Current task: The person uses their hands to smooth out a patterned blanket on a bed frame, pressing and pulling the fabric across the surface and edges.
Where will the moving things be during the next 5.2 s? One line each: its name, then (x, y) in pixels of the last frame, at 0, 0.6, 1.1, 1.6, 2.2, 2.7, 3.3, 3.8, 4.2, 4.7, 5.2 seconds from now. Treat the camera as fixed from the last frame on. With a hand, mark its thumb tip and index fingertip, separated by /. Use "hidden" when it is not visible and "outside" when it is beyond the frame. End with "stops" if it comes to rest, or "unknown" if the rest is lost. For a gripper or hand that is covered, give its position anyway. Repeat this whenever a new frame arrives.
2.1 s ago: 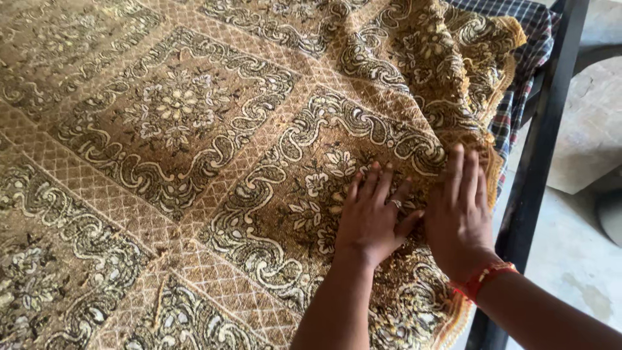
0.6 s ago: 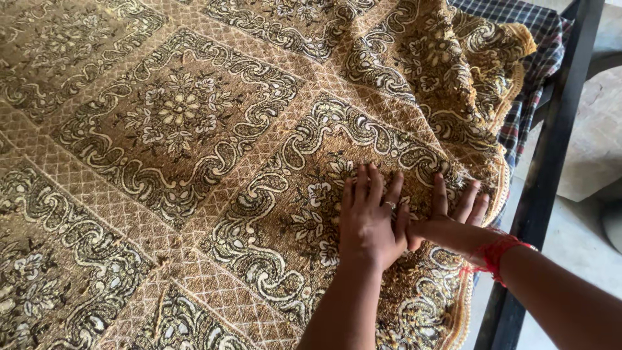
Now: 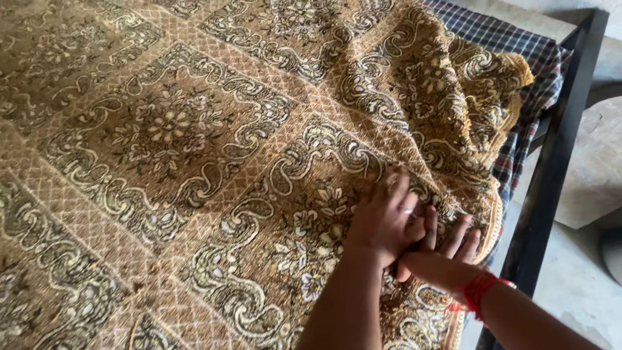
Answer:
brown and gold floral patterned blanket: (233, 170) (231, 176) (225, 171) (225, 169) (225, 175) (223, 180) (210, 183) (209, 190) (217, 179) (224, 172) (227, 174)
left hand: (423, 216)/(405, 196) (422, 228)/(409, 190) (418, 222)/(406, 181) (415, 225)/(405, 182) (417, 230)/(410, 178) (417, 231)/(405, 185) (421, 232)/(401, 195) (434, 228)/(407, 173) (430, 228)/(407, 173) (425, 232)/(406, 177) (421, 224)/(405, 172)
right hand: (441, 271)/(421, 231) (429, 216)/(432, 208) (437, 196)/(463, 179) (436, 201)/(445, 212) (450, 210)/(451, 201) (430, 202)/(444, 207) (419, 208)/(438, 206) (421, 207)/(448, 226) (421, 209)/(441, 217) (426, 217)/(441, 218) (416, 204)/(434, 207)

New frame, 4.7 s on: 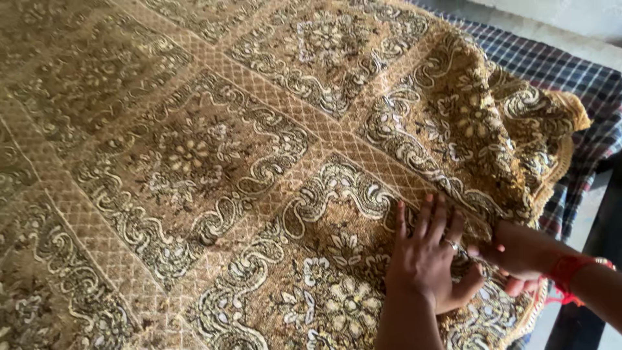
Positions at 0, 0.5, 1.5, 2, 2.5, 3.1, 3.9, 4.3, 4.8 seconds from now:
brown and gold floral patterned blanket: (258, 202) (261, 205) (263, 189) (264, 187) (263, 189) (265, 183) (267, 179) (271, 179) (265, 183)
left hand: (481, 280)/(456, 212) (476, 269)/(455, 205) (480, 260)/(453, 202) (479, 253)/(452, 202) (480, 253)/(453, 199) (476, 255)/(455, 201) (473, 260)/(451, 205) (478, 260)/(456, 207) (476, 263)/(454, 211)
right hand: (482, 254)/(501, 253) (469, 239)/(493, 241) (478, 216)/(487, 206) (498, 203)/(526, 178) (513, 201)/(523, 168) (526, 200)/(528, 177) (516, 197)/(525, 167) (513, 211)/(523, 164) (506, 224)/(517, 171)

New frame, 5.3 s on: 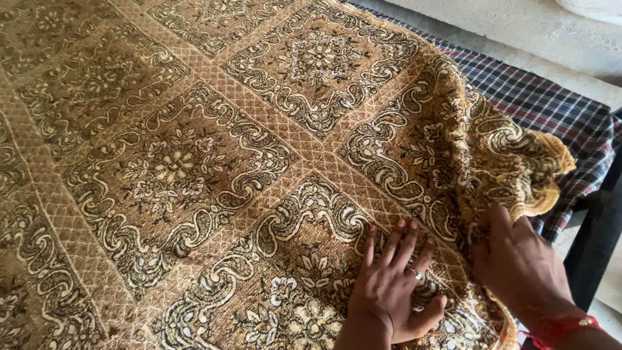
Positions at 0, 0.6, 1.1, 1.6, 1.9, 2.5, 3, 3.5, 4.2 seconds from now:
brown and gold floral patterned blanket: (244, 202) (246, 198) (247, 197) (244, 200) (252, 199) (254, 196) (249, 200) (255, 199) (254, 190)
left hand: (447, 300)/(429, 244) (443, 299)/(427, 242) (445, 303)/(428, 244) (443, 305)/(426, 247) (446, 304)/(430, 249) (447, 312)/(432, 249) (449, 304)/(431, 247) (458, 303)/(439, 243) (459, 296)/(436, 243)
right hand: (479, 238)/(489, 229) (531, 255)/(537, 237) (531, 252)/(546, 249) (509, 260)/(514, 252) (522, 282)/(542, 289) (467, 257)/(488, 214) (522, 250)/(484, 223) (527, 261)/(494, 222) (505, 278)/(495, 249)

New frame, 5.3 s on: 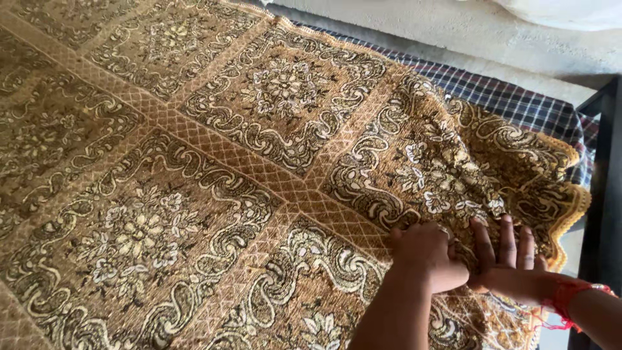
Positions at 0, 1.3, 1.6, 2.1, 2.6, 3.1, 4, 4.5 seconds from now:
brown and gold floral patterned blanket: (228, 231) (247, 233) (252, 234) (252, 237) (247, 230) (244, 227) (238, 235) (237, 239)
left hand: (454, 273)/(442, 270) (444, 233)/(429, 233) (449, 237)/(433, 236) (445, 238)/(432, 237) (443, 238)/(432, 238) (441, 240)/(431, 240) (433, 246)/(421, 244) (450, 239)/(430, 229)
right hand: (493, 293)/(489, 257) (462, 276)/(481, 234) (466, 277)/(483, 228) (512, 197)/(519, 193) (514, 196)/(533, 160) (518, 200)/(568, 145) (507, 215)/(532, 175) (519, 202)/(540, 169)

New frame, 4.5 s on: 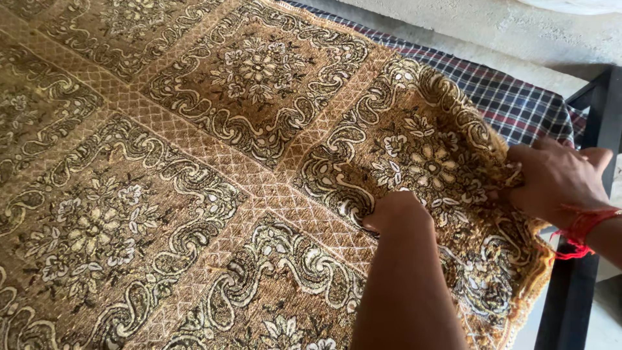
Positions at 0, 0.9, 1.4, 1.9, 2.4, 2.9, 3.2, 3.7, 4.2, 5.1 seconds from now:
brown and gold floral patterned blanket: (209, 212) (202, 229) (202, 226) (197, 227) (200, 225) (191, 233) (192, 233) (202, 239) (212, 232) (213, 206)
left hand: (420, 227)/(402, 217) (433, 239)/(395, 237) (453, 240)/(397, 250) (445, 232)/(408, 275) (428, 228)/(408, 254) (428, 198)/(421, 155) (421, 184)/(421, 131) (427, 161)/(442, 123) (414, 127)/(441, 76) (443, 60)/(437, 39)
right hand: (488, 195)/(512, 165) (566, 149)/(578, 125) (546, 178)/(565, 167) (532, 183)/(545, 156) (532, 169)/(541, 149) (545, 166)/(555, 148) (553, 170)/(560, 151) (576, 172)/(573, 144) (599, 171)/(589, 134) (569, 174)/(575, 141)

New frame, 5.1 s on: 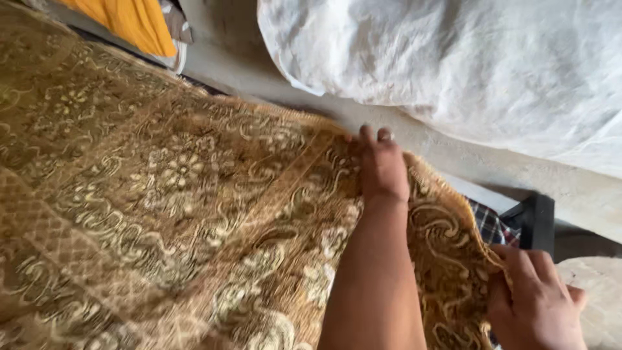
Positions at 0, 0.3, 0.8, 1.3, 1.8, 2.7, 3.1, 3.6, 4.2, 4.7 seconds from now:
brown and gold floral patterned blanket: (136, 292) (145, 275) (155, 264) (156, 272) (165, 272) (167, 275) (167, 269) (166, 269) (165, 272) (166, 260)
left hand: (385, 155)/(381, 136) (382, 174)/(376, 147) (402, 163)/(384, 180) (417, 170)/(387, 153) (446, 198)/(408, 166) (475, 230)/(454, 183) (465, 202)/(468, 186) (467, 200)/(458, 186) (499, 232)/(493, 196) (499, 227)/(494, 220)
right hand: (498, 278)/(501, 245) (495, 271)/(499, 246) (489, 270)/(499, 249) (494, 271)/(500, 249) (495, 279)/(495, 263) (515, 238)/(518, 219) (522, 222)/(524, 209) (514, 222)/(520, 211) (512, 235)/(534, 206) (504, 230)/(515, 215)

